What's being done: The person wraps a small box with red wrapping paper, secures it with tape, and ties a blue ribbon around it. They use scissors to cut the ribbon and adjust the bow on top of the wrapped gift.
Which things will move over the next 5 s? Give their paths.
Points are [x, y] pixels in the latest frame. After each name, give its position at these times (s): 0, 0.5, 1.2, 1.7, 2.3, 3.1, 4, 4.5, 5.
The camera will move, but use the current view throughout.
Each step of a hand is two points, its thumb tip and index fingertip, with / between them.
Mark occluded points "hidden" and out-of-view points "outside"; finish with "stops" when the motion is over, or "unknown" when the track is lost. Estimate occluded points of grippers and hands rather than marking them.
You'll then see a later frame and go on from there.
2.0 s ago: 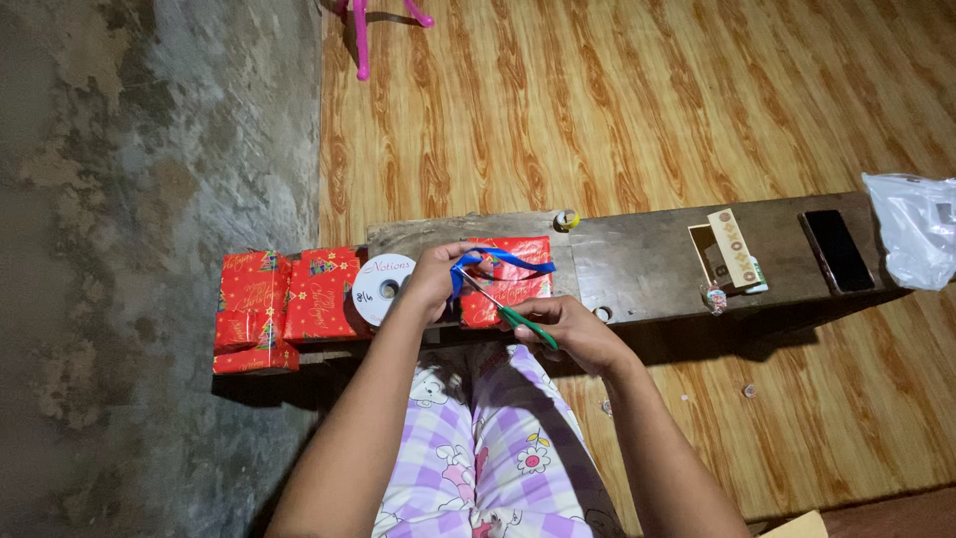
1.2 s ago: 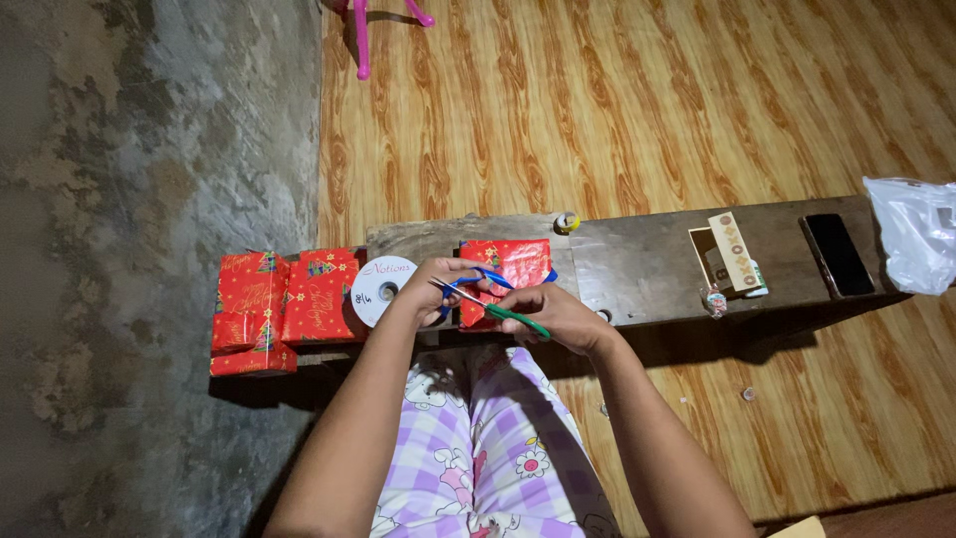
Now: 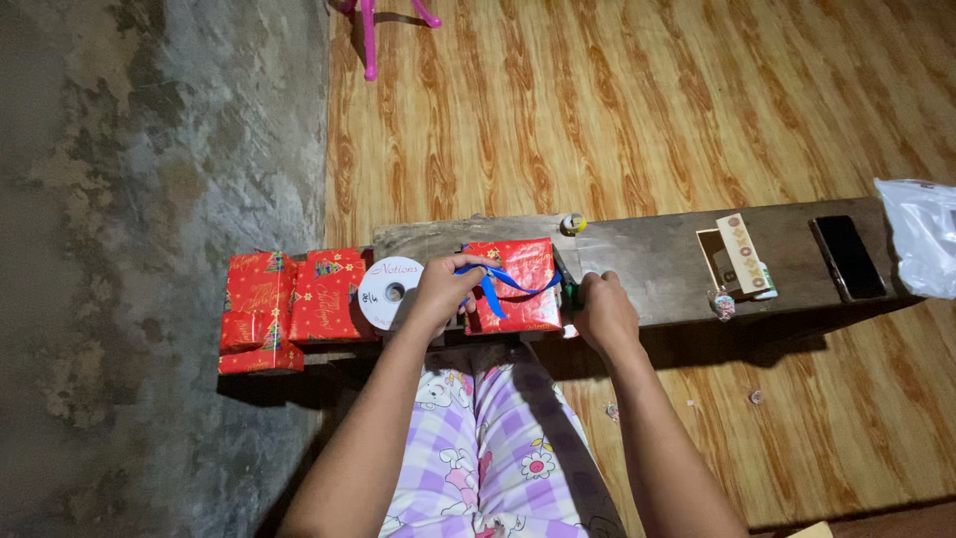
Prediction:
green-handled scissors: [569, 284] [556, 261] [575, 283] stops
blue ribbon: [499, 278] [497, 276] [483, 256] [503, 274] [497, 292] [582, 266] [594, 254] [520, 346] [548, 343]
small red wrapped gift box: [514, 287] [514, 287] [514, 287] [514, 287] [514, 287] [514, 287] [498, 290] stops
left hand: [481, 272]/[492, 267] [478, 267]/[488, 263] [476, 266]/[477, 247] [456, 247]/[450, 233] [431, 265]/[431, 244] [438, 255]/[442, 251] [481, 338]/[482, 278] stops
right hand: [574, 311]/[583, 296] [569, 297]/[564, 289] [498, 270]/[501, 268] [501, 273]/[507, 277] [506, 287]/[506, 280] [575, 248]/[571, 230] [611, 249]/[595, 226] [643, 244]/[634, 225] [552, 284]/[556, 275]

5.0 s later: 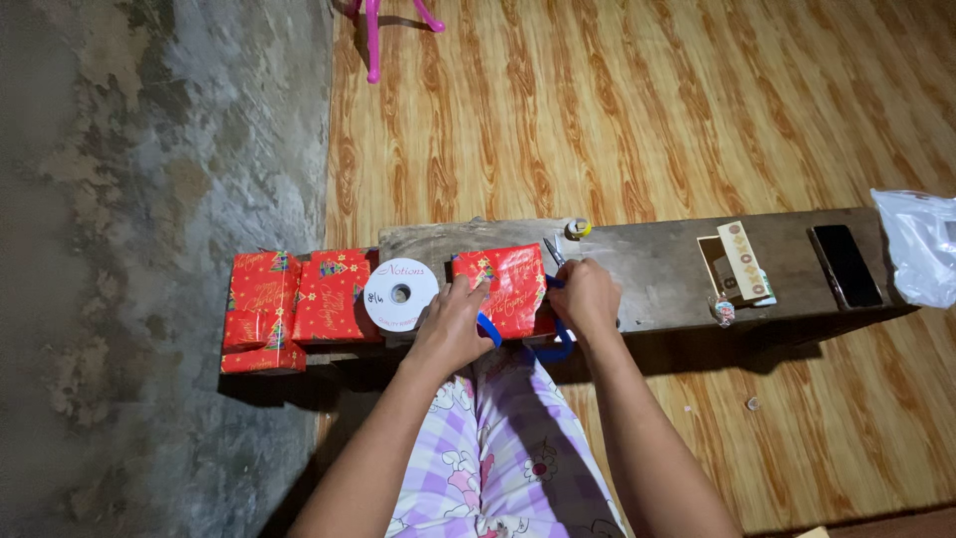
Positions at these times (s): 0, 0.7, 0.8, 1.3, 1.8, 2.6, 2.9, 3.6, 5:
blue ribbon: [553, 347] [546, 334] [542, 330] [535, 250] [505, 259] [497, 269] [497, 269] [495, 263] [486, 295]
left hand: [487, 339]/[485, 280] [487, 328]/[484, 285] [483, 321]/[483, 285] [475, 297]/[478, 273] [477, 255]/[485, 244] [489, 261]/[494, 253] [486, 268]/[497, 252] [478, 264]/[491, 255] [484, 239]/[485, 226]
right hand: [557, 288]/[561, 280] [564, 259]/[568, 258] [552, 261]/[564, 259] [529, 256]/[535, 248] [514, 261]/[513, 252] [505, 263]/[504, 256] [507, 267]/[508, 263] [518, 269]/[510, 260] [500, 277]/[497, 266]

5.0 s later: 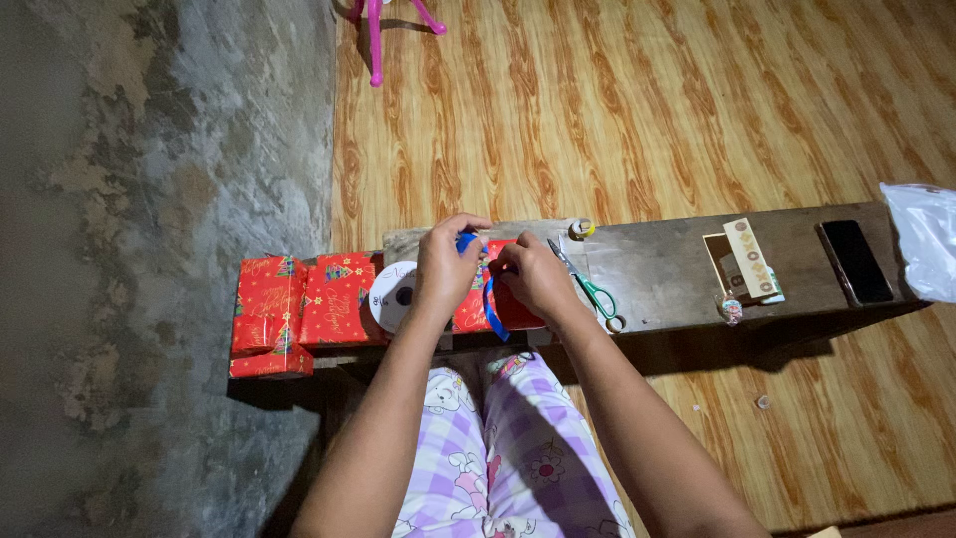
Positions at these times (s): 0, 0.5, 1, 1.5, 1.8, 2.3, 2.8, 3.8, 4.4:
blue ribbon: [488, 296] [488, 270] [479, 267] [486, 253] [479, 261] [495, 262] [495, 263] [499, 264] [464, 274]
left hand: [486, 241]/[486, 227] [478, 249]/[473, 240] [479, 251]/[475, 241] [482, 257]/[480, 245] [491, 256]/[486, 243] [472, 267]/[483, 242] [478, 258]/[475, 255] [482, 270]/[474, 270] [470, 267]/[466, 263]
right hand: [503, 278]/[499, 267] [509, 269]/[524, 265] [513, 268]/[504, 260] [509, 248]/[513, 249] [503, 262]/[498, 256] [501, 257]/[495, 257] [497, 258]/[503, 261] [497, 258]/[500, 265] [511, 269]/[503, 272]

